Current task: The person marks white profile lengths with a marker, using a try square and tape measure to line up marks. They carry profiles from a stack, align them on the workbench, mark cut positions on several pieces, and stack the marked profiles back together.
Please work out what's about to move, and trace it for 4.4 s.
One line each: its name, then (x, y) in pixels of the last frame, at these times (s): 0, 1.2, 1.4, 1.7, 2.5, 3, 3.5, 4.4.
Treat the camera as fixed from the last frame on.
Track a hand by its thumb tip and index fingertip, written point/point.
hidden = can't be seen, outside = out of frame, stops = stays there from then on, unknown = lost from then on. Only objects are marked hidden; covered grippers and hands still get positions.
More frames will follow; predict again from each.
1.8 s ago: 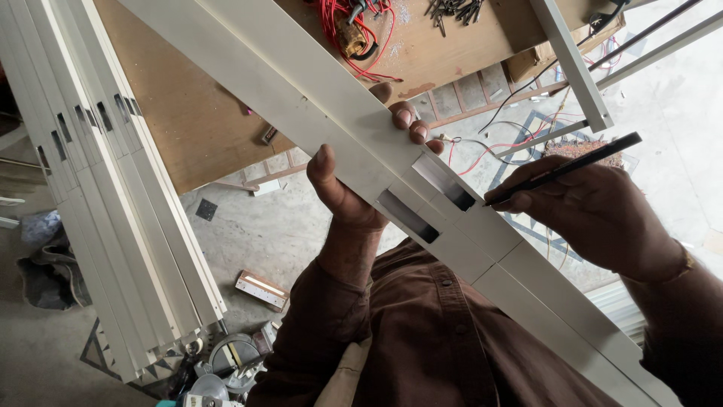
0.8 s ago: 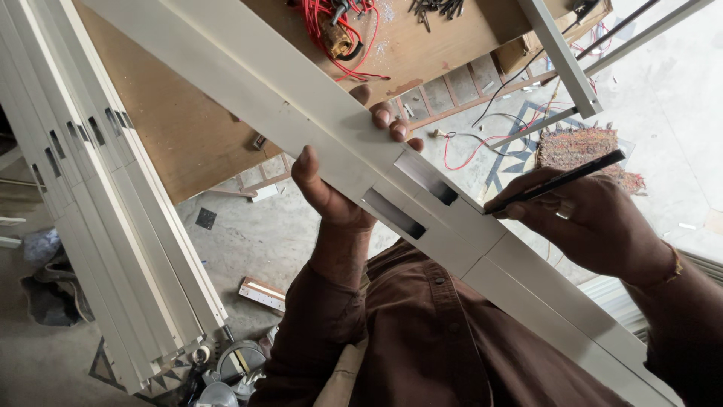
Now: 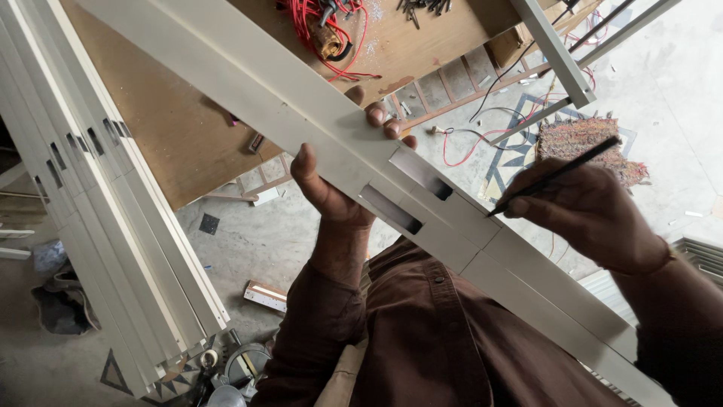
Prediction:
white slotted profile: (404, 190) (396, 195) (395, 196) (394, 195) (392, 192) (384, 197) (348, 201) (390, 203)
black marker: (554, 176) (505, 165) (502, 165) (501, 168) (531, 201) (609, 189) (633, 275) hidden
left hand: (301, 147)/(358, 99) (296, 151)/(354, 98) (294, 151)/(353, 100) (291, 152)/(350, 104) (292, 149)/(347, 102) (277, 162)/(326, 107) (212, 231)/(236, 110) (263, 315)/(235, 191)
right hand: (526, 209)/(513, 196) (485, 189)/(481, 176) (483, 189)/(477, 177) (484, 193)/(480, 183) (519, 225)/(511, 210) (593, 191)/(574, 187) (645, 262)/(603, 279) (560, 143)/(518, 149)

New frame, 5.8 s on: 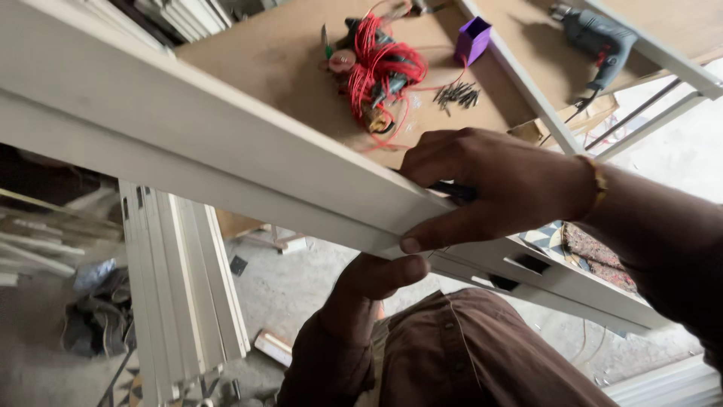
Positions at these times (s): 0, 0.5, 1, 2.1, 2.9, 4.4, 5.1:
white slotted profile: (508, 269) (454, 286) (469, 296) (491, 314) stops
black marker: (452, 190) (505, 255) (534, 289) (499, 218) (497, 219) (521, 235) (486, 220)
left hand: (413, 254)/(437, 211) (342, 235)/(389, 219) (290, 207)/(326, 182) (340, 203)/(374, 185) (346, 204)/(381, 186) stops
right hand: (417, 243)/(405, 204) (493, 205)/(479, 223) (514, 310)/(505, 285) (474, 249)/(468, 244) (465, 249)/(468, 243) (499, 256)/(488, 249) (479, 235)/(474, 229)

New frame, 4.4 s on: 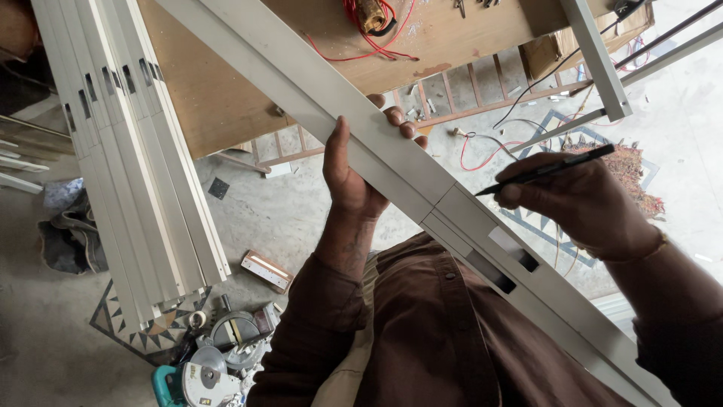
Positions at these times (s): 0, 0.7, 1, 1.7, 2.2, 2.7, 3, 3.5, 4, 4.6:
white slotted profile: (502, 260) (504, 258) (504, 258) (505, 259) (504, 259) (502, 258) (500, 258) (499, 257) (485, 225) (498, 208)
black marker: (544, 171) (506, 150) (505, 151) (503, 154) (502, 154) (526, 181) (536, 193) (569, 171) hidden hidden
left hand: (339, 119)/(380, 97) (341, 117)/(383, 97) (341, 117)/(383, 98) (339, 119)/(383, 99) (339, 120)/(381, 100) (335, 120)/(378, 99) (334, 120)/(376, 99) (332, 120)/(373, 98) (344, 122)/(370, 114) (361, 132)/(369, 137)
right hand: (513, 194)/(501, 185) (494, 169)/(489, 161) (490, 172)/(486, 165) (487, 175)/(483, 165) (486, 175)/(484, 168) (512, 200)/(507, 193) (522, 212)/(517, 208) (559, 187)/(546, 182) (543, 274)/(541, 244) (559, 245)/(545, 214)

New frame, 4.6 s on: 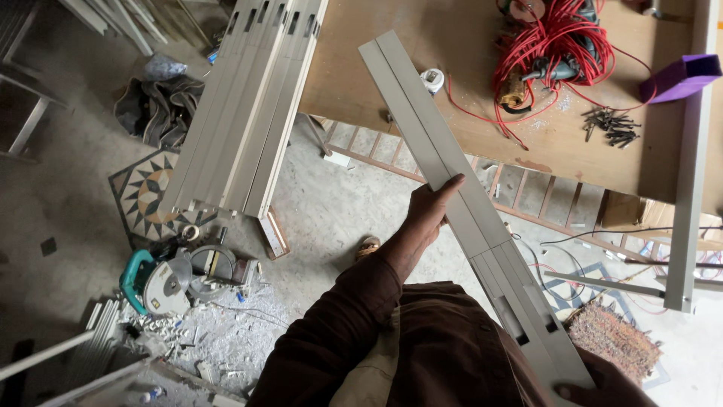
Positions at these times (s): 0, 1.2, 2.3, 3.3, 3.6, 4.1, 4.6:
white slotted profile: (526, 313) (368, 208) (325, 42) (322, 45) (319, 42) (318, 44) (311, 38)
black marker: hidden (414, 140) outside (332, 46) (327, 47) (329, 46) (320, 49)
left hand: (459, 178)/(460, 185) (254, 272)/(246, 246) (303, 120)/(301, 135) (292, 126)/(285, 125) (282, 116)/(272, 104) (281, 118)/(271, 109) (290, 124)/(270, 93)
right hand: (556, 381)/(557, 347) (423, 160)/(402, 150) outside (306, 67)/(325, 40) (303, 67)/(318, 38) (306, 63)/(320, 35) (299, 71)/(309, 36)

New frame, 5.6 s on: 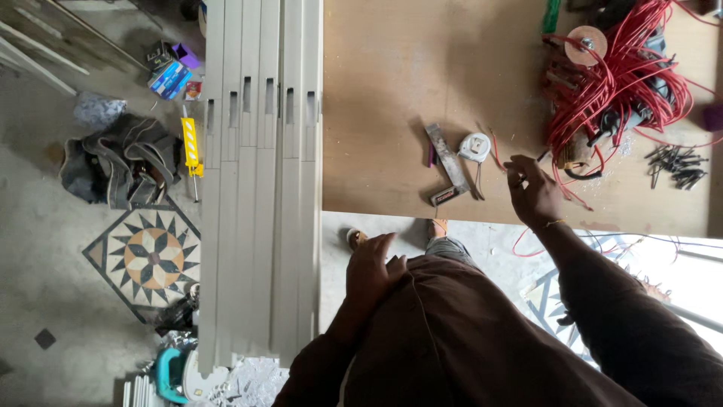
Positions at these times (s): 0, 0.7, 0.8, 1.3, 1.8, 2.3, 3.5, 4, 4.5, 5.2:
black marker: (535, 164) (561, 189) (559, 192) (550, 185) (545, 145) (554, 167) (426, 172) (425, 181) (425, 190) (404, 197)
black marker cap: hidden (434, 148) (434, 148) (441, 134) (483, 133) (482, 148) hidden hidden hidden hidden
short pink pencil: (430, 155) (430, 155) (430, 155) (430, 155) (430, 155) (430, 155) (430, 155) (442, 154) (428, 160) (403, 165)
white and blue tape measure: (476, 147) (476, 147) (476, 147) (476, 147) (476, 147) (476, 147) (476, 147) (482, 152) (466, 172) (407, 182)
left hand: (404, 255)/(393, 231) (457, 171)/(449, 152) (447, 157)/(435, 137) (445, 143)/(434, 140) (470, 129)/(489, 118) (476, 145)/(487, 143) (435, 147)/(436, 150) (447, 152)/(438, 148) (434, 145)/(440, 158) (411, 149)/(414, 160)
right hand: (511, 174)/(512, 163) (546, 201)/(538, 193) (553, 194)/(542, 185) (546, 182)/(536, 172) (531, 156)/(535, 127) (557, 164)/(546, 150) (481, 191)/(482, 180) (478, 154)/(496, 125) (461, 176)/(478, 143) (457, 191)/(471, 185)

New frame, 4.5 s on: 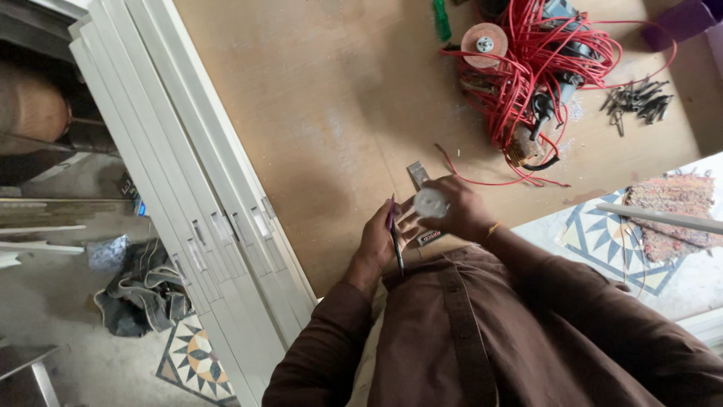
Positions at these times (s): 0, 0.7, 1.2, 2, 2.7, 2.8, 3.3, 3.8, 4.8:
black marker: (398, 246) (383, 258) (420, 260) (566, 289) (542, 238) (539, 233) (525, 219) (534, 211) (549, 236)
short pink pencil: (390, 213) (377, 227) (441, 235) (633, 316) (611, 246) (609, 239) (584, 219) (591, 213) hidden
white and blue tape measure: (430, 203) (388, 233) (441, 247) (598, 313) (578, 254) (573, 250) (550, 231) (551, 231) (577, 248)
metal try square: (421, 183) (424, 208) (550, 230) outside (697, 353) (684, 328) (692, 310) (627, 299) (702, 227)
left hand: (388, 199)/(398, 210) (369, 211)/(377, 219) (423, 214)/(426, 230) (589, 276)/(575, 289) (570, 218)/(558, 232) (567, 214)/(556, 228) (554, 198)/(547, 213) (557, 207)/(562, 210) (561, 214)/(566, 225)
right hand: (424, 223)/(426, 183) (431, 225)/(442, 211) (559, 257)/(548, 261) outside (676, 377)/(676, 357) (661, 358)/(665, 338) (671, 348)/(675, 322) (614, 330)/(612, 317) (708, 264)/(704, 254)

